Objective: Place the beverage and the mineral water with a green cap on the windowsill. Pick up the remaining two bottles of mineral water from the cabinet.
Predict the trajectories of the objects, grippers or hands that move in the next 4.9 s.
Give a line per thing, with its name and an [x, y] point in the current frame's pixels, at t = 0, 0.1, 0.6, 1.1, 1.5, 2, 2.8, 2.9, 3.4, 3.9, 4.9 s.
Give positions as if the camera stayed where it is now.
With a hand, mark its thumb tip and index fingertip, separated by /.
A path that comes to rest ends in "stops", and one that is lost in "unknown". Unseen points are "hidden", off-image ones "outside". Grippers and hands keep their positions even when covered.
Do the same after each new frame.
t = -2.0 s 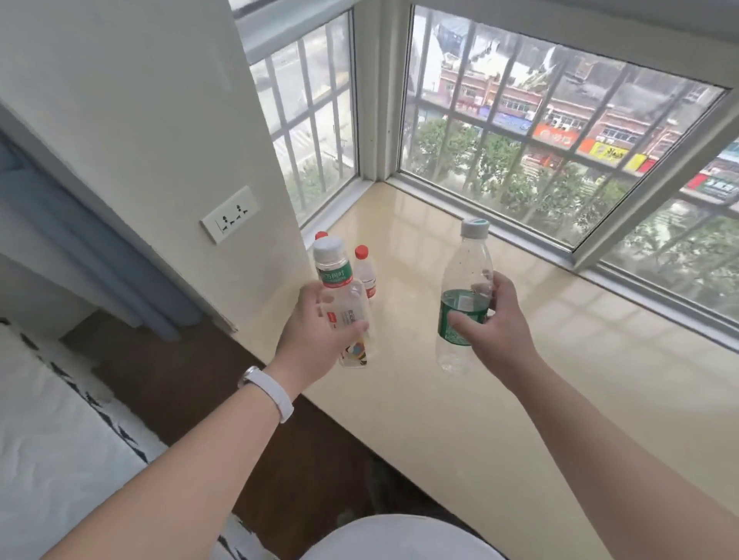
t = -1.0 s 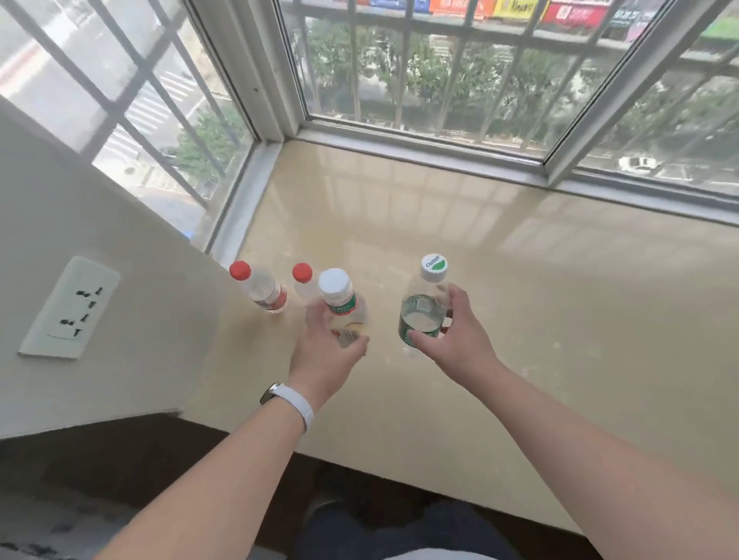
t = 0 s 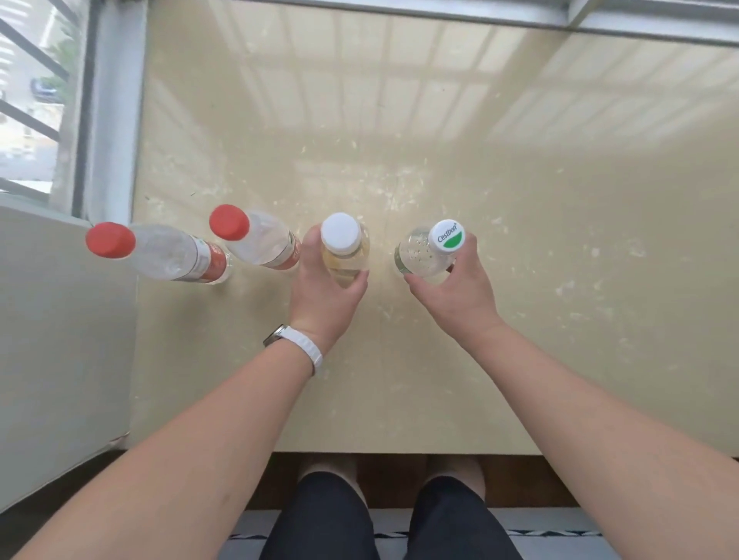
left hand: [362, 270]/[322, 229] [363, 269]/[321, 229] [355, 295]/[313, 248] [337, 340]/[326, 281] [510, 451]/[471, 269] unknown
right hand: [410, 274]/[442, 236] [410, 274]/[443, 235] [429, 286]/[459, 241] [513, 305]/[526, 245] outside unknown

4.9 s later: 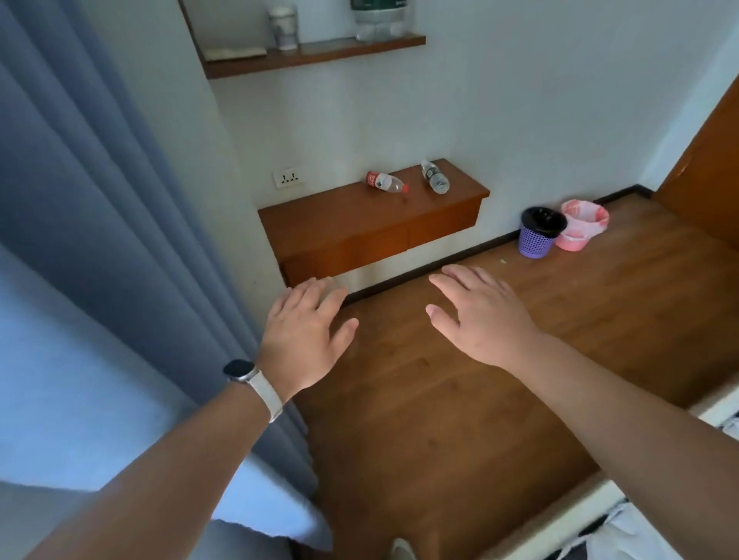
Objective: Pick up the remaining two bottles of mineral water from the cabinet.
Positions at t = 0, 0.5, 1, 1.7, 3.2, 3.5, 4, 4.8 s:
left hand: [355, 318]/[340, 293] [388, 254]/[377, 230] [378, 204]/[374, 192] [375, 174]/[376, 167] [404, 156]/[398, 155] [394, 156]/[391, 158] [385, 177]/[386, 169] [390, 181]/[381, 177]
right hand: [428, 303]/[431, 275] [464, 239]/[468, 220] [434, 202]/[442, 191] [415, 166]/[426, 166] [440, 139]/[441, 138] [432, 150]/[434, 150] [428, 166]/[437, 162] [428, 177]/[439, 177]

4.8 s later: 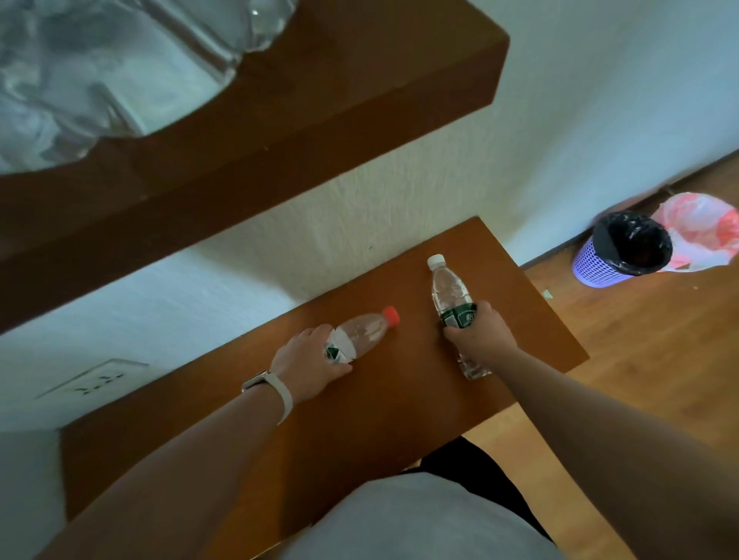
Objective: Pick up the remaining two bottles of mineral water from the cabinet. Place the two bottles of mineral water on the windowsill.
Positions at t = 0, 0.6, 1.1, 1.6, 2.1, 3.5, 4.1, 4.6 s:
red-capped water bottle: [344, 343] [371, 317] [409, 288] [447, 276] [333, 437] hidden hidden hidden
tall green-label water bottle: [457, 314] [497, 313] [523, 284] [547, 250] [437, 324] hidden hidden hidden
left hand: [351, 364]/[333, 328] [389, 332]/[370, 307] [437, 301]/[406, 272] [497, 282]/[444, 259] [382, 441]/[315, 439] unknown
right hand: [445, 330]/[469, 315] [470, 335]/[502, 302] [509, 311]/[540, 273] [569, 285]/[580, 235] [475, 391]/[454, 319] unknown

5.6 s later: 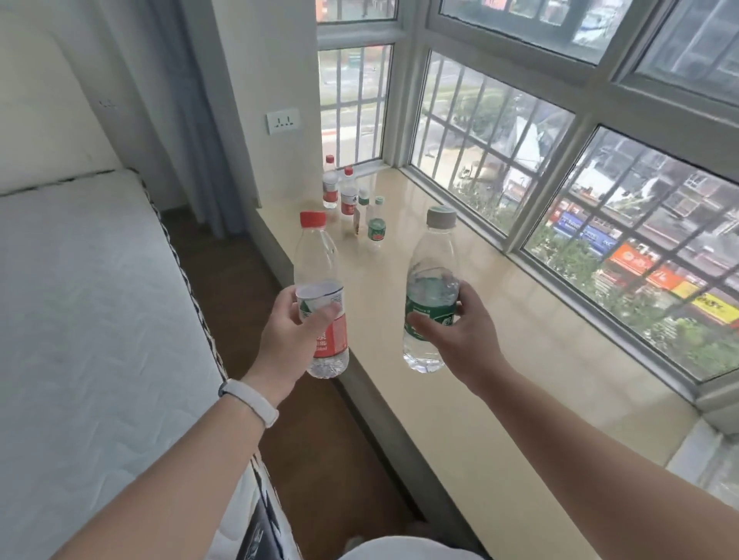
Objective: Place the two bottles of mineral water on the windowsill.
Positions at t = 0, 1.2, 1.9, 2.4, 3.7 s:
red-capped water bottle: [321, 297] [353, 178] [385, 192] [393, 223] [396, 243]
tall green-label water bottle: [431, 292] [422, 185] [431, 203] [421, 234] [414, 257]
left hand: [335, 301]/[318, 286] [364, 187]/[354, 179] [388, 204]/[385, 194] [394, 234]/[390, 225] [398, 251]/[396, 238]
right hand: [412, 319]/[433, 288] [409, 197]/[422, 187] [416, 210]/[433, 204] [406, 236]/[424, 235] [405, 260]/[427, 263]

